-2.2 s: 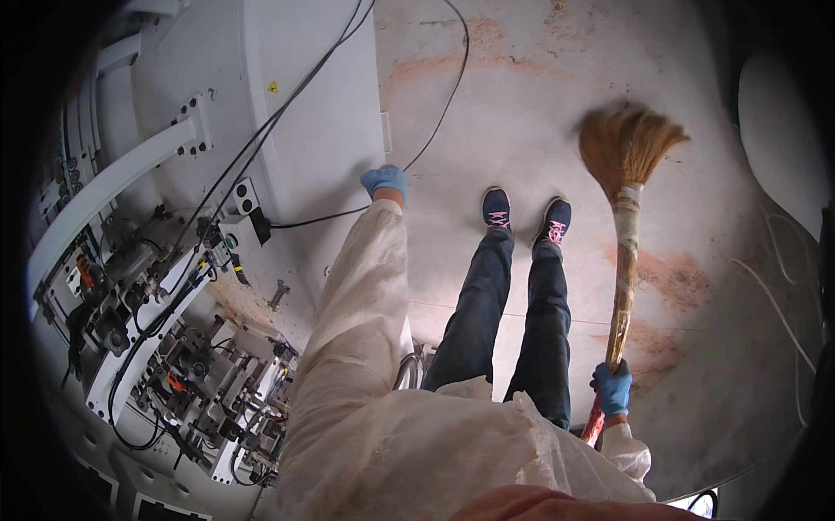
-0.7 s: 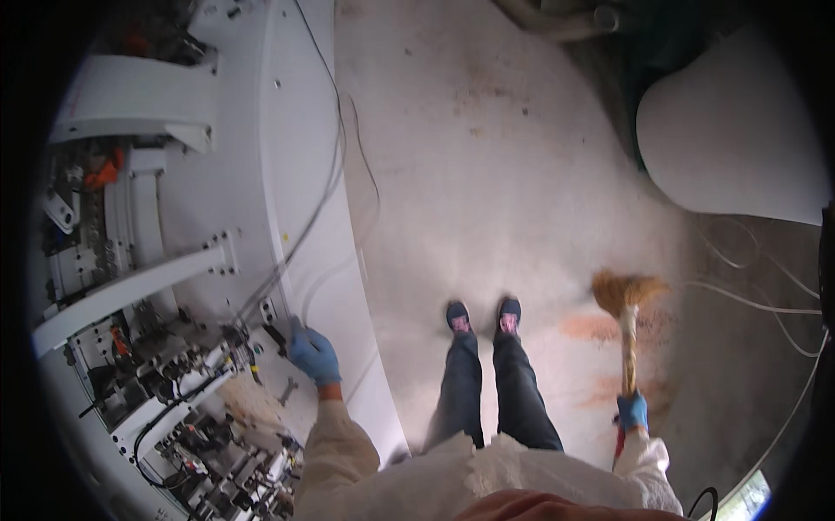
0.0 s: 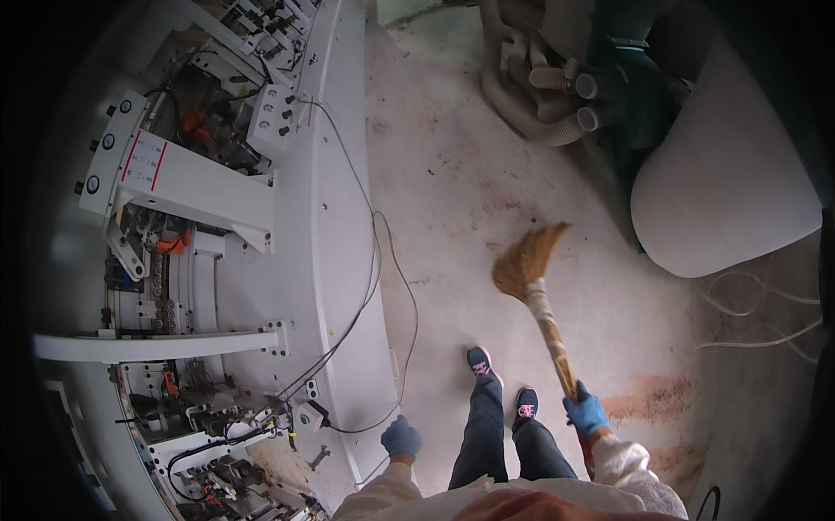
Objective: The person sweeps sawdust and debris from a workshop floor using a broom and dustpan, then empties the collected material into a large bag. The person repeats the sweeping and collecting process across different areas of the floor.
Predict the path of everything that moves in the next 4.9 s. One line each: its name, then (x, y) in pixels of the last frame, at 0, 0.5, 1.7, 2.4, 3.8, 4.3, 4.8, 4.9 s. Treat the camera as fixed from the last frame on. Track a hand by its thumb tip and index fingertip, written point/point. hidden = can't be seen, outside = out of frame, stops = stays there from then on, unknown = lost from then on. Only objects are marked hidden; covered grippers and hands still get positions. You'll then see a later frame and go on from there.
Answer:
straw broom with red grip: (541, 306) (508, 257) (409, 126) (423, 104) (409, 69) (404, 69) (398, 45) (398, 44)
left hand: (410, 429)/(403, 422) (418, 389)/(413, 379) (411, 226)/(408, 223) (342, 108)/(329, 102) (374, 109)/(370, 116) (370, 99)/(371, 105) (342, 95)/(342, 99) (341, 95)/(339, 99)
right hand: (566, 398)/(577, 382) (541, 315)/(542, 314) (466, 156)/(466, 149) (456, 111)/(462, 113) (434, 61)/(442, 68) (426, 59)/(436, 66) (409, 42)/(413, 48) (412, 41)/(415, 45)

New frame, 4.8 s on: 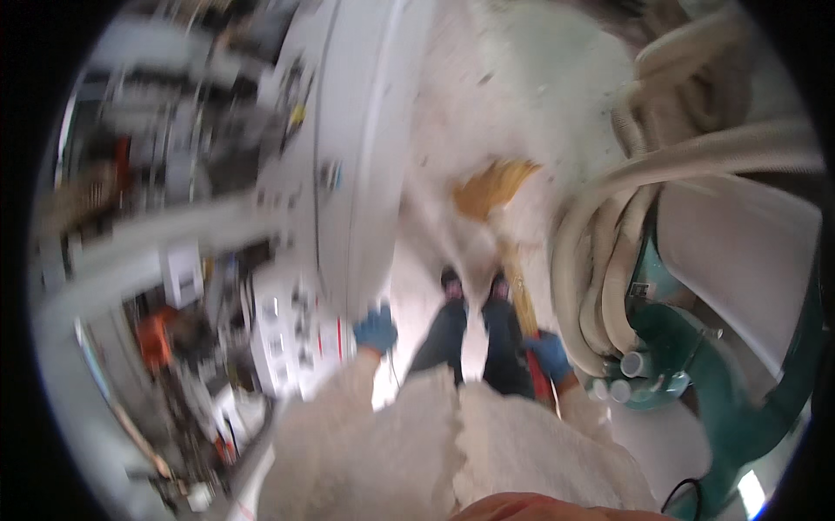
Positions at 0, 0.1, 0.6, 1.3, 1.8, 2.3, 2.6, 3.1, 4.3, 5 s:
straw broom with red grip: (506, 245) (507, 241) (522, 163) (561, 78) outside outside (537, 25) outside (534, 119) (548, 43)
left hand: (390, 323)/(384, 302) (388, 325)/(380, 307) (379, 340)/(350, 327) (480, 205)/(458, 174) (494, 165)/(473, 162) (572, 129)/(554, 129) (562, 100)/(550, 102) (584, 128)/(573, 134) (529, 230)/(522, 231) (555, 245)/(548, 248)
right hand: (524, 343)/(523, 340) (529, 335)/(528, 335) (588, 280)/(590, 278) (615, 163)/(610, 169) (610, 57)/(611, 65) (566, 30)/(568, 29) (630, 65)/(620, 62) outside (645, 160)/(621, 146) (580, 102)/(578, 98)

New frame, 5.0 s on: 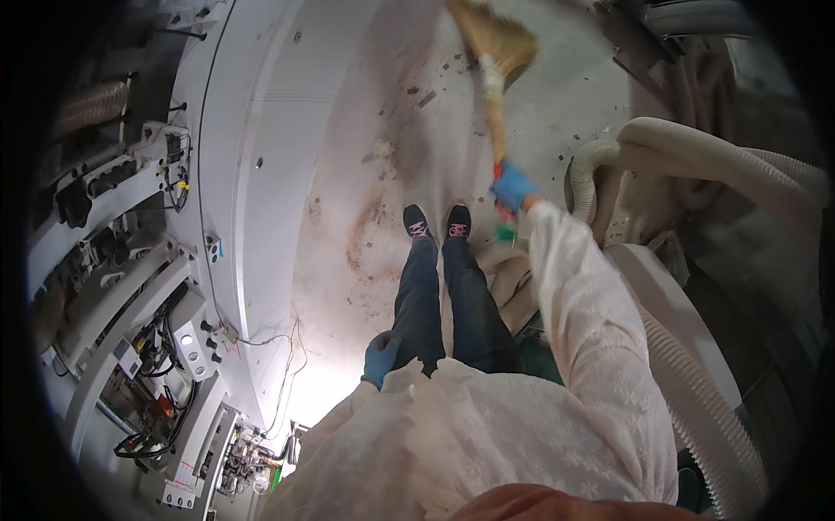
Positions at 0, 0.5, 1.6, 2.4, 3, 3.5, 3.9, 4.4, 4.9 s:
straw broom with red grip: (493, 91) (433, 248) (445, 294) (494, 227) (417, 334) (361, 292) (363, 328) (325, 274) (358, 347)
left hand: (397, 339)/(395, 333) (409, 337)/(407, 330) (351, 355)/(354, 349) (351, 378)/(354, 373) (363, 406)/(365, 399) (353, 417)/(355, 412) (346, 415)/(348, 410) stops
right hand: (495, 185)/(500, 173) (493, 352)/(491, 316) (426, 371)/(435, 352) (466, 270)/(477, 255) (447, 409)/(451, 390) (384, 347)/(388, 335) (421, 394)/(416, 381) (378, 328)/(371, 315) (417, 397)/(412, 384)

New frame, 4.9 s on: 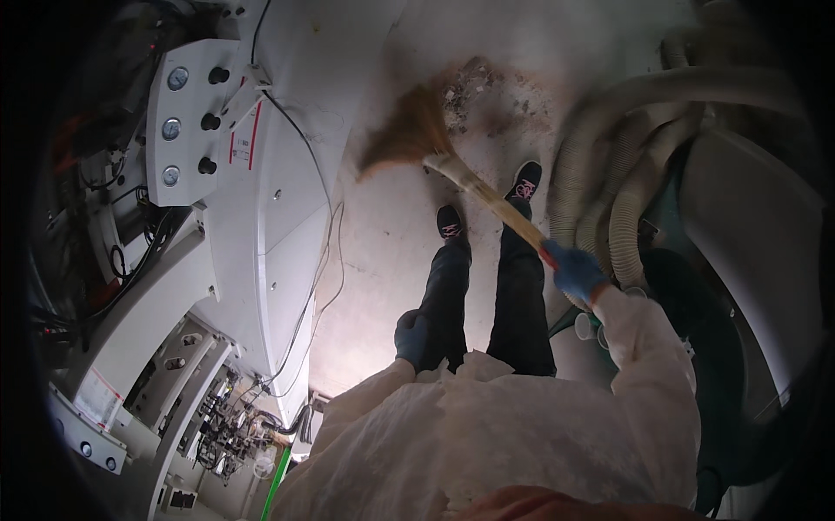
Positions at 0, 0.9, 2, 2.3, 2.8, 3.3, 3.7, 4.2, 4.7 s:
straw broom with red grip: (462, 176) (434, 133) (510, 204) (532, 132) (466, 279) (456, 359) (479, 266) (501, 168) (486, 320)
left hand: (421, 317)/(423, 314) (434, 345)/(435, 339) (472, 357)/(471, 350) (467, 363)/(467, 358) (470, 364)/(471, 358) (471, 373)/(468, 362) (465, 348)/(462, 339) (381, 329)/(385, 318) (420, 321)/(419, 316)
right hand: (559, 265)/(548, 243) (450, 221)/(453, 207) (597, 311)/(598, 287) (546, 211)/(548, 195) (529, 347)/(526, 329) (522, 389)/(515, 373) (551, 373)/(542, 345) (480, 237)/(467, 234) (437, 378)/(426, 372)

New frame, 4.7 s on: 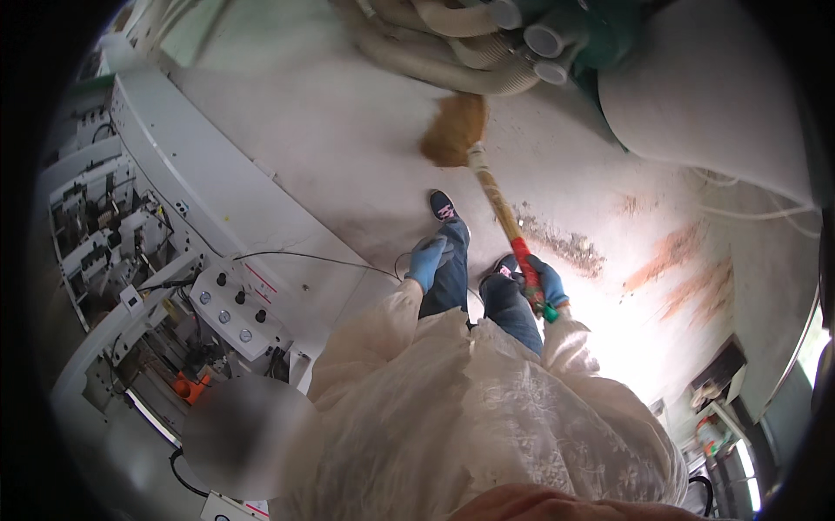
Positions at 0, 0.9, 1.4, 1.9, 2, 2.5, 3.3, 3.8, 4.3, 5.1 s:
straw broom with red grip: (484, 176) (588, 231) (588, 164) (640, 270) (640, 276) (498, 225) (630, 322) (680, 326) (616, 363) (705, 317)
left hand: (442, 238)/(444, 237) (542, 273)/(536, 271) (491, 268)/(485, 267) (526, 274)/(522, 272) (530, 275)/(525, 274) (495, 258)/(484, 263) (613, 344)/(610, 350) (642, 343)/(639, 342) (617, 339)/(609, 330) (671, 284)/(663, 278)
right hand: (530, 256)/(522, 264) (581, 325)/(575, 308) (599, 224)/(590, 218) (613, 327)/(610, 320) (609, 342)/(605, 333) (520, 311)/(510, 296) (623, 366)/(621, 362) (648, 355)/(647, 356) (605, 359)/(591, 359) (697, 312)/(695, 307)

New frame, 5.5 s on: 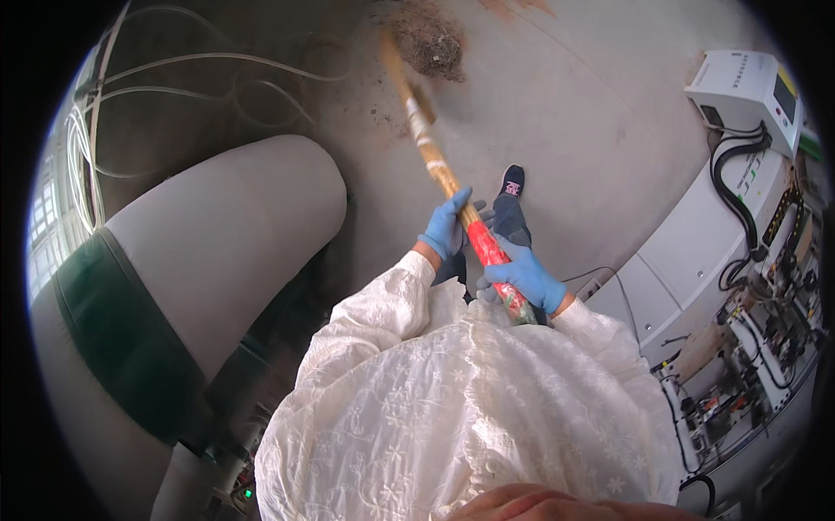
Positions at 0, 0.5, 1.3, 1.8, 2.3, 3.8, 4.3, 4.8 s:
straw broom with red grip: (425, 141) (413, 177) outside outside outside outside outside (620, 3)
left hand: (462, 191)/(475, 201) (439, 170)/(454, 172) outside outside/(508, 4) outside outside outside outside
right hand: (487, 272)/(479, 245) (451, 190)/(452, 191) outside outside outside outside outside/(599, 1) outside

